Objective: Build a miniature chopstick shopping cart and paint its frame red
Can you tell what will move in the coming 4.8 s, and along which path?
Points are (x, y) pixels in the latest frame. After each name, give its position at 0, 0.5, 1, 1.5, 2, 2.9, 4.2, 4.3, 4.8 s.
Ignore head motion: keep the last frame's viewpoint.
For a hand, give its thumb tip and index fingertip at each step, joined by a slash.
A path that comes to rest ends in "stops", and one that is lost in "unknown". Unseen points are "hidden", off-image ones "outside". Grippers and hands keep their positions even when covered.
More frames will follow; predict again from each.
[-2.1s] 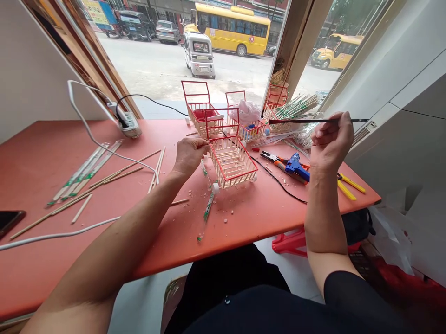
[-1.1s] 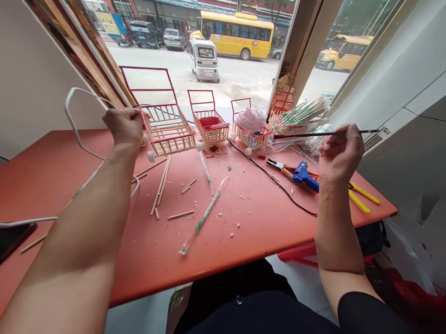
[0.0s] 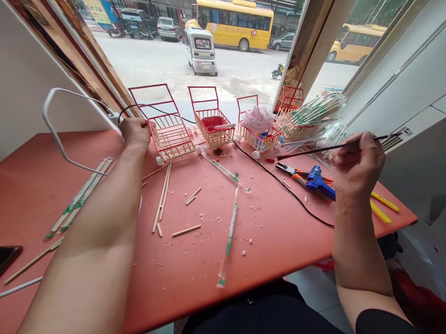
thin black paintbrush: (332, 148) (332, 149) (329, 148) (315, 144) (267, 106) (241, 115) stops
pair of bare wooden chopsticks: (163, 195) (163, 195) (163, 195) (186, 198) (207, 200) (207, 200) stops
left hand: (152, 127)/(155, 127) (143, 139)/(147, 137) (170, 175)/(161, 180) (176, 199)/(176, 203) (193, 203)/(195, 207) (194, 203)/(196, 209) (206, 194)/(210, 198) stops
right hand: (364, 131)/(348, 145) (364, 131)/(349, 146) (346, 131)/(330, 143) (333, 130)/(323, 140) (289, 86)/(278, 103) (245, 106)/(246, 120) (227, 192)/(227, 191) (227, 191)/(229, 190) (229, 189)/(232, 189)

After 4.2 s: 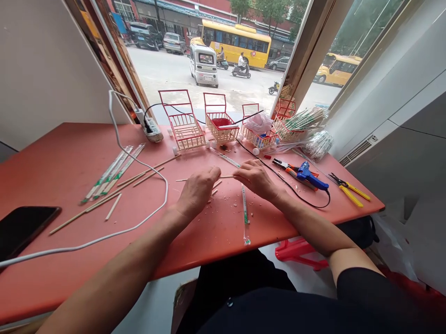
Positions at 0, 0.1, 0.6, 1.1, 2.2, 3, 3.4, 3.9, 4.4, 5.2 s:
clear green-printed chopstick sleeve: (245, 212) (245, 212) (245, 212) (245, 212) (245, 210) (231, 166) (229, 166) (256, 143) (245, 145) (256, 180)
chopsticks in clear green-printed sleeve: (229, 161) (229, 161) (229, 161) (229, 161) (229, 161) (229, 161) (232, 158) (254, 137) (234, 144) (276, 154)
pair of bare wooden chopsticks: (217, 178) (218, 178) (220, 177) (213, 175) (207, 151) (220, 150) (216, 147) (204, 156) (216, 176) (205, 181)
left hand: (215, 177)/(217, 182) (215, 179)/(218, 182) (215, 179)/(217, 180) (205, 172)/(209, 168) (200, 166)/(204, 170) (208, 167)/(211, 171) (205, 165)/(208, 170) (194, 170)/(197, 174) (219, 173)/(217, 167) (203, 171)/(201, 179)
right hand: (232, 177)/(232, 178) (232, 176)/(233, 177) (234, 174)/(236, 176) (235, 173)/(237, 174) (243, 189)/(240, 187) (247, 167)/(244, 165) (249, 167)/(248, 168) (264, 151)/(268, 153) (244, 159)/(242, 162) (258, 140)/(243, 162)

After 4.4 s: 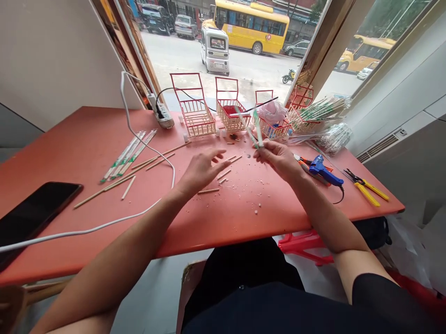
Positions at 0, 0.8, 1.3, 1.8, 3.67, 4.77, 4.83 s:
clear green-printed chopstick sleeve: (259, 132) (266, 168) (267, 166) (264, 173) hidden hidden hidden
chopsticks in clear green-printed sleeve: (248, 130) (301, 146) (296, 153) (290, 153) hidden hidden hidden
pair of bare wooden chopsticks: (226, 165) (214, 169) stops
bunch of plastic-wrapped chopsticks: (128, 155) (128, 155) (129, 153) (130, 152) (281, 184) (280, 179) (280, 180)
white power strip with plugs: (163, 115) (163, 115) (163, 115) (163, 115) (163, 115) (151, 110) (151, 111)
left hand: (229, 162)/(227, 156) (214, 158)/(211, 166) (158, 137)/(131, 126) (139, 156)/(131, 150) unknown
right hand: (256, 148)/(253, 151) (273, 128)/(254, 151) (262, 132)/(253, 158) (258, 137)/(250, 162) (268, 157)/(269, 177) (271, 156)/(270, 172) (271, 157)/(270, 172)

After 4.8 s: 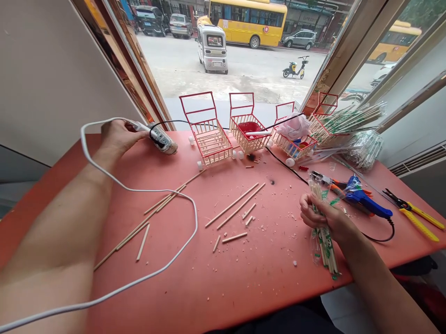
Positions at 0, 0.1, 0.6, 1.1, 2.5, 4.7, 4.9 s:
bunch of plastic-wrapped chopsticks: (323, 226) (323, 227) (322, 227) (321, 227) (322, 227) (347, 268) (354, 277)
white power strip with plugs: (160, 139) (160, 140) (167, 137) (167, 133) (136, 141) (120, 143) (120, 143)
left hand: (151, 133)/(142, 132) (149, 135)/(140, 134) (155, 130)/(144, 129) (156, 125)/(144, 124) (124, 136)/(112, 116) unknown
right hand: (307, 193)/(305, 211) (306, 193)/(305, 211) (307, 194)/(305, 212) (308, 194)/(306, 213) (306, 196)/(304, 216) (310, 212)/(303, 225) (316, 216)/(305, 225)

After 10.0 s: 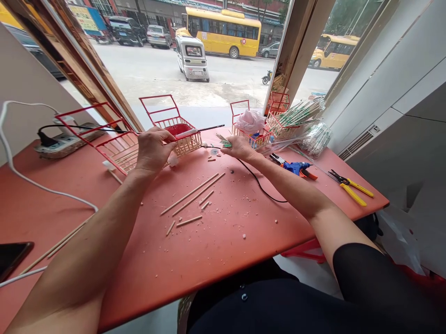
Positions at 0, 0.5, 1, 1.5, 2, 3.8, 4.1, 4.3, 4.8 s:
thin black paintbrush: (207, 129) (205, 132) (204, 131) (203, 135) (206, 126) (205, 95) (207, 87) (205, 85) (194, 65)
chopstick cart holding red paint cup: (179, 135) (178, 137) (177, 139) (176, 140) (178, 141) (177, 129) (177, 126) (177, 125) (170, 116)
bunch of plastic-wrapped chopsticks: (231, 148) (236, 156) (224, 147) (218, 147) (221, 149) (219, 158) (223, 153) (222, 152) (221, 150)
left hand: (176, 141)/(176, 143) (173, 143)/(172, 145) (170, 144)/(168, 147) (167, 147)/(167, 149) (168, 147)/(168, 149) (163, 131)/(157, 126) (165, 128)/(156, 120) (164, 127)/(153, 119) (162, 120)/(140, 105)
right hand: (223, 148)/(225, 148) (216, 153)/(219, 156) (210, 143)/(212, 147) (207, 143)/(209, 146) (213, 146)/(215, 145) (228, 166)/(222, 162) (230, 160)/(224, 152) unknown

